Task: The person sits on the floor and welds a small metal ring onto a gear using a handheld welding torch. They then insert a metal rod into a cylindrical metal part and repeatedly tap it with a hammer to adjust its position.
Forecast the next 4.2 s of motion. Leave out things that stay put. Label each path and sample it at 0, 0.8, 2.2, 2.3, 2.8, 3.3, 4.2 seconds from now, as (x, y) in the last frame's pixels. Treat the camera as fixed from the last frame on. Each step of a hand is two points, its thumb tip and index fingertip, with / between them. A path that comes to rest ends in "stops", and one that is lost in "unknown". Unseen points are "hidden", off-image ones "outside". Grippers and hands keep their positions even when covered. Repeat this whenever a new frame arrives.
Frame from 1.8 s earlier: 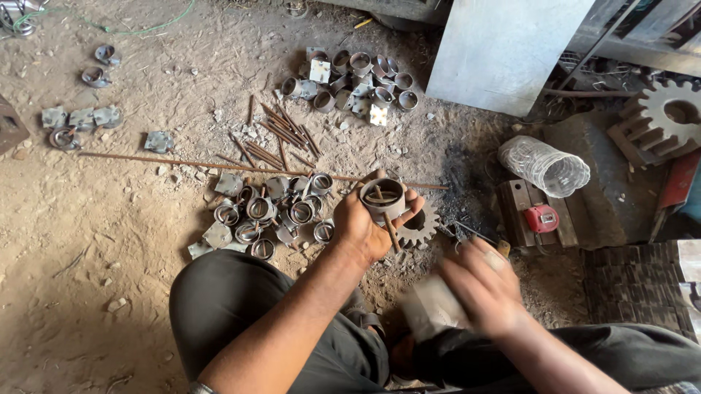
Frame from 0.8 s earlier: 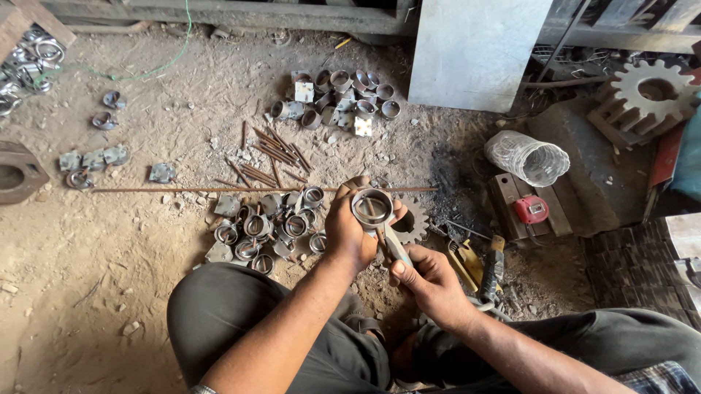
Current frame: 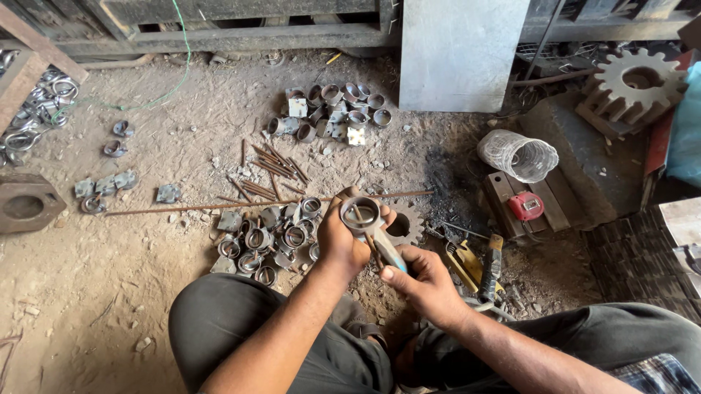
cylindrical metal socket with base plate: (360, 214) (340, 203) (360, 213) (357, 212) (353, 212) (352, 211) (334, 200)
short rusty metal rod: (370, 240) (354, 227) (371, 243) (369, 242) (367, 240) (365, 239) (352, 227)
small shiny metal ring: (360, 216) (340, 202) (359, 214) (356, 213) (353, 213) (351, 212) (335, 202)
flat steel chisel with blue paint: (388, 251) (406, 258) (397, 258) (396, 257) (396, 255) (397, 251) (398, 224)
left hand: (342, 195)/(358, 193) (325, 189)/(346, 189) (335, 194)/(347, 184) (333, 195)/(345, 184) (328, 193)/(337, 180) (328, 193)/(337, 181) (313, 182)/(317, 172)
right hand: (386, 271)/(385, 272) (397, 267)/(399, 244) (383, 280)/(386, 282) (383, 278)/(385, 282) (381, 273)/(388, 282) (384, 270)/(387, 278) (398, 243)/(401, 241)

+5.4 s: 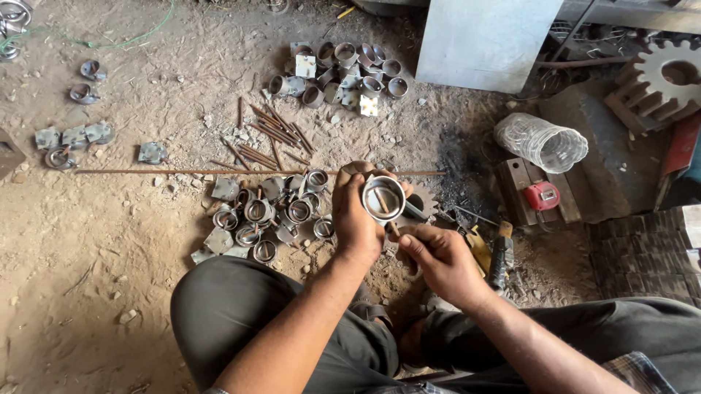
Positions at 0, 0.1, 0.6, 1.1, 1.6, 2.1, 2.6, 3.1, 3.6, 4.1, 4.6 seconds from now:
cylindrical metal socket with base plate: (382, 199) (382, 198) (384, 202) (385, 205) (398, 212) (394, 209) (398, 210) (393, 208) (394, 212) (396, 211) (387, 206)
short rusty metal rod: (391, 222) (391, 223) (393, 226) (393, 228) (401, 232) (399, 231) (403, 231) (401, 224) (400, 233) (404, 234) (395, 224)
small shiny metal ring: (381, 201) (381, 200) (384, 203) (385, 206) (398, 213) (394, 211) (398, 212) (397, 209) (395, 213) (396, 212) (390, 207)
left hand: (358, 175)/(368, 166) (357, 177)/(368, 167) (360, 179)/(371, 171) (361, 181)/(372, 175) (381, 183)/(392, 179) (375, 181)/(386, 175) (375, 184)/(388, 181) (367, 188)/(379, 179) (370, 184)/(383, 180) (372, 184)/(384, 183) (364, 184)/(378, 179)
right hand: (400, 241)/(389, 239) (402, 244)/(390, 239) (398, 240)/(392, 253) (403, 240)/(389, 254) (411, 238)/(395, 254) (399, 247)/(386, 254) (403, 246)/(395, 245) (405, 242)/(404, 230) (403, 250)/(398, 247) (407, 250)/(397, 244) (400, 244)/(398, 241)

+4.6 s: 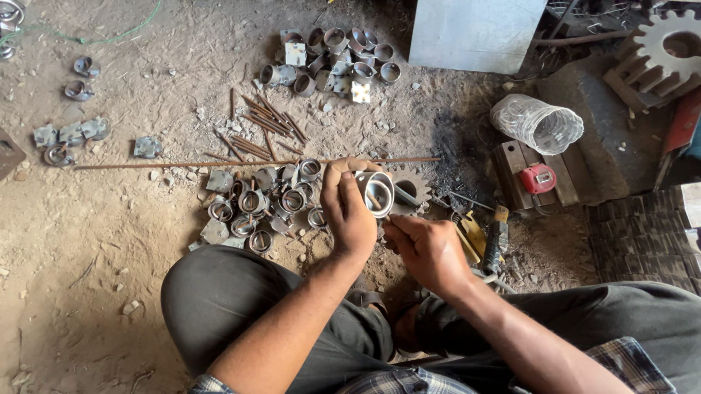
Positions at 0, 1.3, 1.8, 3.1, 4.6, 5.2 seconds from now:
cylindrical metal socket with base plate: (375, 194) (378, 195) (389, 194) (429, 160) (385, 210) (387, 211)
short rusty metal rod: (383, 211) (387, 212) (393, 215) (453, 176) (391, 223) (393, 224)
left hand: (350, 172)/(364, 166) (346, 179)/(351, 164) (363, 162)/(378, 158) (393, 177)/(401, 172) (346, 176)/(384, 188) (344, 175)/(383, 188)
right hand: (389, 231)/(387, 228) (396, 221)/(398, 226) (403, 225)/(397, 244) (457, 184)/(451, 182) (390, 237)/(394, 224) (394, 240)/(404, 230)

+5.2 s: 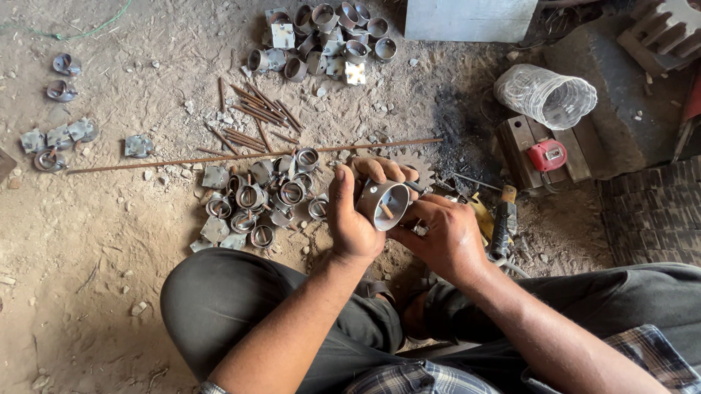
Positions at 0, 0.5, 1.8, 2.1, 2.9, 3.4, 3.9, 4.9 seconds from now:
cylindrical metal socket with base plate: (383, 204) (380, 202) (373, 182) (378, 183) (379, 183) (375, 178) (376, 179) (369, 173)
short rusty metal rod: (391, 217) (388, 214) (381, 207) (386, 209) (384, 209) (383, 204) stops
left hand: (335, 168)/(378, 179) (320, 165)/(372, 178) (334, 152)/(370, 155) (339, 154)/(376, 154) (342, 148)/(383, 153) (338, 149)/(375, 151) (340, 148)/(376, 152) (331, 146)/(367, 140)
right hand: (393, 232)/(403, 221) (394, 233)/(391, 218) (383, 233)/(377, 230) (389, 234)/(382, 237) (383, 233)/(376, 229) (388, 227)/(390, 234) (386, 227)/(396, 242) (398, 219)/(402, 249)

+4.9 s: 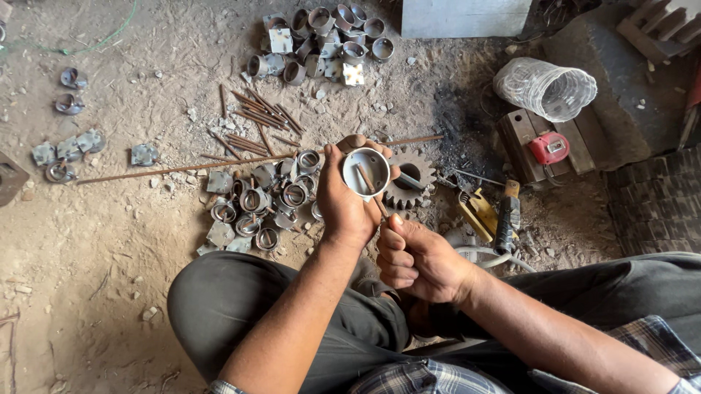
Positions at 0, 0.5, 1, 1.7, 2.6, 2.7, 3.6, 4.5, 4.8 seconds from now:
cylindrical metal socket with base plate: (365, 172) (368, 172) (372, 182) (380, 184) (386, 184) (382, 181) (381, 192) (384, 194) (388, 190)
short rusty metal rod: (378, 200) (383, 200) (382, 205) (387, 208) hidden hidden (379, 234) (379, 231) (381, 220)
small shiny metal ring: hidden hidden hidden hidden hidden hidden (397, 188) (388, 206) (392, 197)
left hand: (326, 147)/(362, 140) (328, 151)/(362, 146) (329, 157)/(369, 153) (338, 156)/(378, 152) (361, 165)/(386, 143) (349, 161)/(380, 141) (344, 156)/(380, 151) (355, 163)/(390, 150) (360, 163)/(388, 146)
right hand: (396, 217)/(400, 247) (389, 216)/(395, 237) (394, 219)/(385, 240) (393, 220)/(393, 240) (386, 223)/(402, 183) (389, 222)/(405, 184) (417, 196)/(418, 190) (403, 220)/(415, 162) (394, 237)/(425, 159)

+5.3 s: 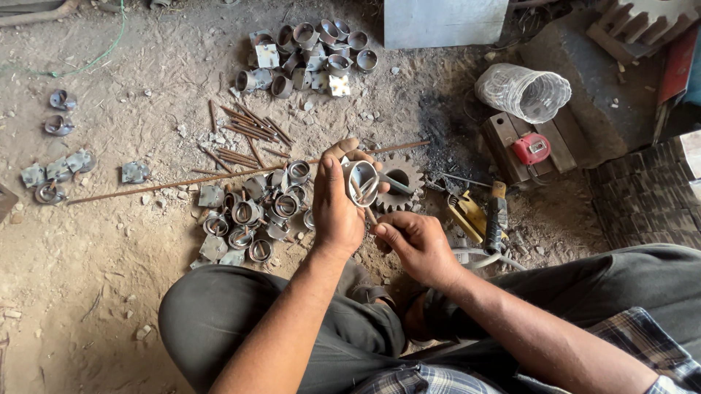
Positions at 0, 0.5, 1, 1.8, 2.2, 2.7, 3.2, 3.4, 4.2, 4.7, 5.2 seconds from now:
cylindrical metal socket with base plate: (360, 183) (367, 165) (369, 169) (354, 176) (355, 166) (350, 157) (331, 175) (332, 177) (299, 172) (342, 174) (341, 175)
short rusty metal rod: (368, 211) (385, 197) hidden hidden (380, 176) (387, 179) (353, 198) (344, 196) (329, 192) (359, 192) (355, 192)
small shiny metal ring: (365, 186) hidden hidden hidden hidden (351, 160) (331, 178) (333, 180) (299, 174) (342, 176) (341, 179)
flat steel chisel with blue paint: (396, 185) (396, 185) (398, 189) (397, 173) (432, 153) (455, 165) (403, 211) (381, 227) (425, 224) (414, 202) (420, 199)
left hand: (325, 160)/(353, 143) (384, 179)/(372, 142) (389, 190)/(369, 136) (371, 192)/(355, 151) (377, 181)/(354, 145) (357, 187)/(353, 124) (297, 162)/(328, 147) (293, 160)/(330, 155) (256, 161)/(295, 146) (306, 158)/(335, 146) (306, 158)/(336, 145)
right hand: (378, 228)/(378, 234) (393, 207)/(386, 216) (407, 194)/(398, 188) (399, 185)/(402, 185) (430, 169)/(422, 177) (441, 189)/(434, 175) (381, 231)/(388, 221) (370, 245)/(381, 228) (415, 218)/(404, 221) (392, 217)/(391, 217) (393, 216)/(393, 217)

